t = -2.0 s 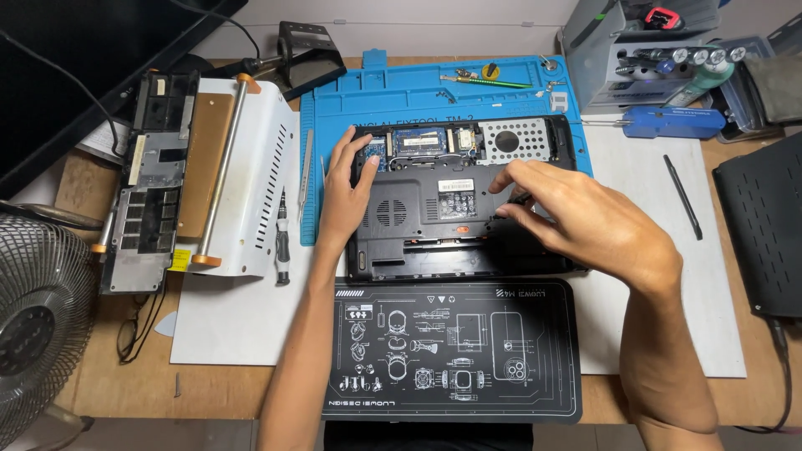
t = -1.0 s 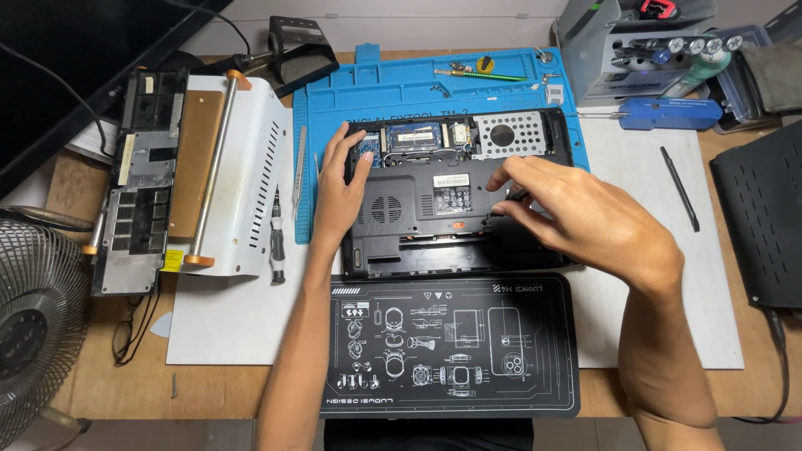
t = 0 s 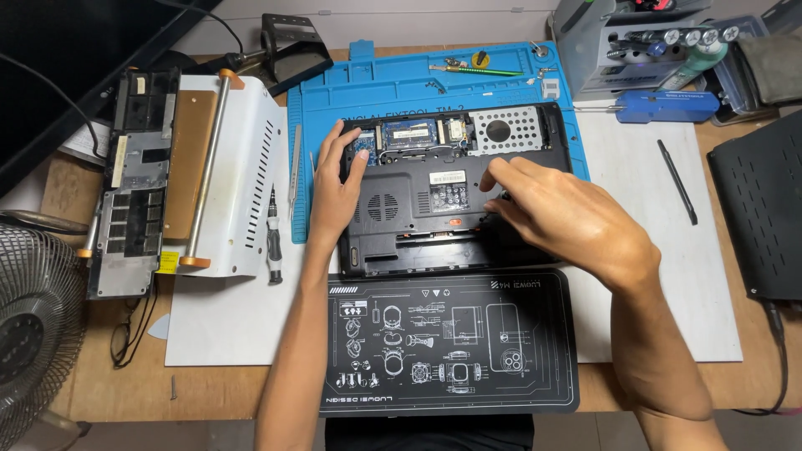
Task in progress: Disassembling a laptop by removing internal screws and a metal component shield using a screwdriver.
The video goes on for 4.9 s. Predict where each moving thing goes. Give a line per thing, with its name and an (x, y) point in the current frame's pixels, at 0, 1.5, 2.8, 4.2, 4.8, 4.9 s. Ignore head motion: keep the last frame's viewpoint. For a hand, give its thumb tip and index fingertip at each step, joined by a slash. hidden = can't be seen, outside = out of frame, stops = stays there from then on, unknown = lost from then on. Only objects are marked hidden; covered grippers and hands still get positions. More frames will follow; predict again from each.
black precision screwdriver with silver cap: (504, 197) hidden hidden hidden (480, 207) (485, 205)
right hand: (489, 207)/(505, 193) (497, 226)/(480, 210) (477, 243)/(459, 182) (498, 227)/(486, 215) (493, 224)/(481, 206) (495, 223)/(486, 205)

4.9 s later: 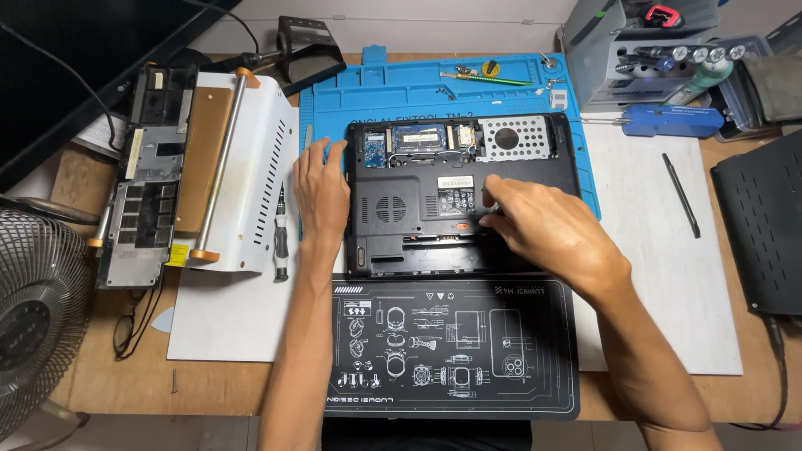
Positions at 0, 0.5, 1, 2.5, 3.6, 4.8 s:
black precision screwdriver with silver cap: (491, 210) (492, 215) (493, 216) (610, 119) (592, 82) (598, 85)
right hand: (501, 228)/(492, 210) (503, 229)/(485, 213) (502, 229)/(485, 217) (584, 130)/(610, 119) (578, 101)/(607, 63) (582, 101)/(620, 61)

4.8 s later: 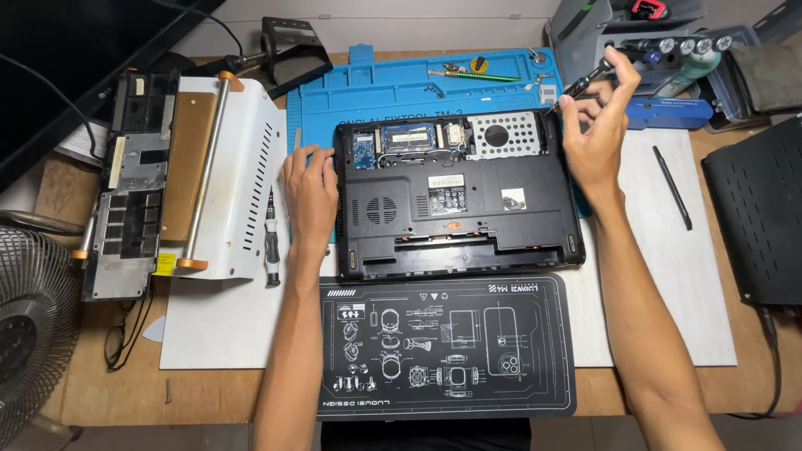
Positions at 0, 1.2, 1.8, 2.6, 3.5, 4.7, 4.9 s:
black precision screwdriver with silver cap: (586, 80) (386, 128) (379, 134) (381, 139) (380, 132) stops
left hand: (326, 162)/(332, 151) (327, 159)/(332, 153) (327, 158)/(331, 153) (326, 158)/(330, 152) (336, 155)/(343, 140) stops
right hand: (571, 97)/(607, 56) (389, 146)/(389, 99) (379, 150)/(377, 109) (380, 140)/(383, 122) (372, 133)/(382, 120) (374, 134)/(385, 119) (379, 131)/(382, 116)

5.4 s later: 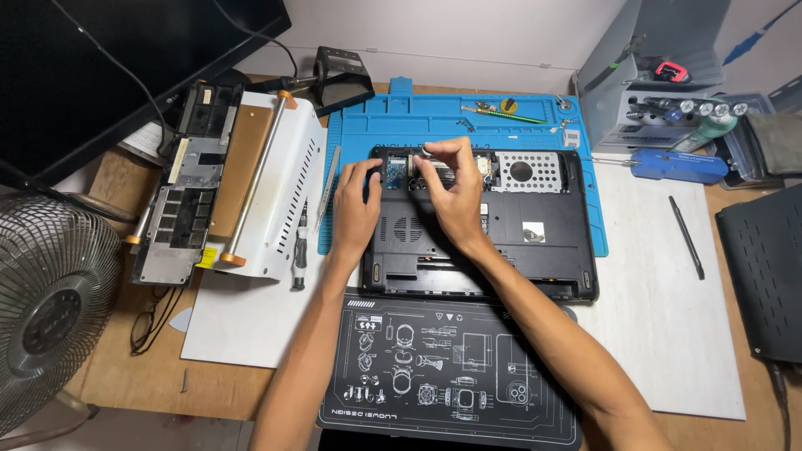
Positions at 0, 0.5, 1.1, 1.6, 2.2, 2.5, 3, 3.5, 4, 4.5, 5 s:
black precision screwdriver with silver cap: (422, 159) (418, 158) (420, 155) (423, 152) (428, 151) (428, 151) (427, 143) (488, 123) (646, 131) (624, 131) (613, 133)
left hand: (374, 174)/(382, 160) (374, 173)/(382, 160) (386, 177)/(386, 161) (404, 184)/(402, 167) (405, 186)/(403, 177) (403, 184)/(404, 183) (401, 181)/(401, 181) (398, 179)/(394, 161) (387, 173)/(394, 169) stops
right hand: (420, 159)/(428, 148) (417, 160)/(424, 145) (421, 159)/(425, 141) (425, 155)/(430, 138) (433, 145)/(447, 129) (434, 144)/(449, 126) (422, 156)/(447, 120) (471, 135)/(511, 110) (633, 136)/(681, 118) (621, 136)/(651, 117) (601, 135)/(639, 117)

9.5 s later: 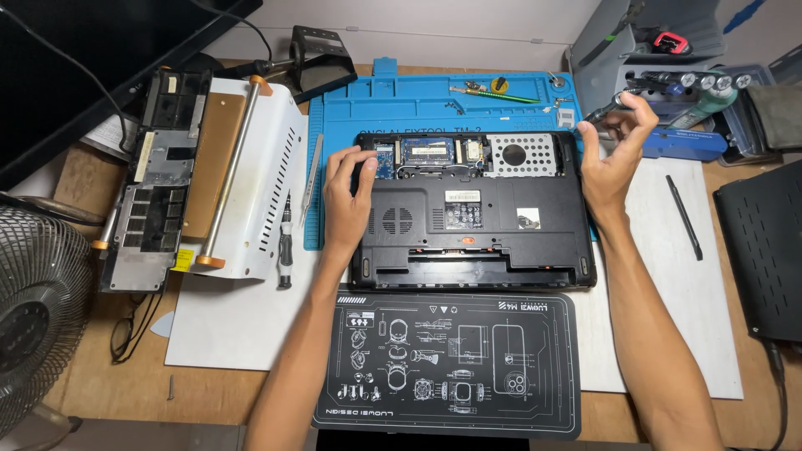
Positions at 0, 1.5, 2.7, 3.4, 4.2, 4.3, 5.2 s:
black precision screwdriver with silver cap: (601, 113) (601, 111) (606, 110) (502, 97) (413, 104) (412, 105) (400, 110)
right hand: (588, 118)/(629, 93) (585, 120)/(628, 92) (587, 121)/(628, 92) (482, 110)/(487, 92) (405, 120)/(400, 108) (403, 121)/(400, 109) (387, 120)/(387, 82)

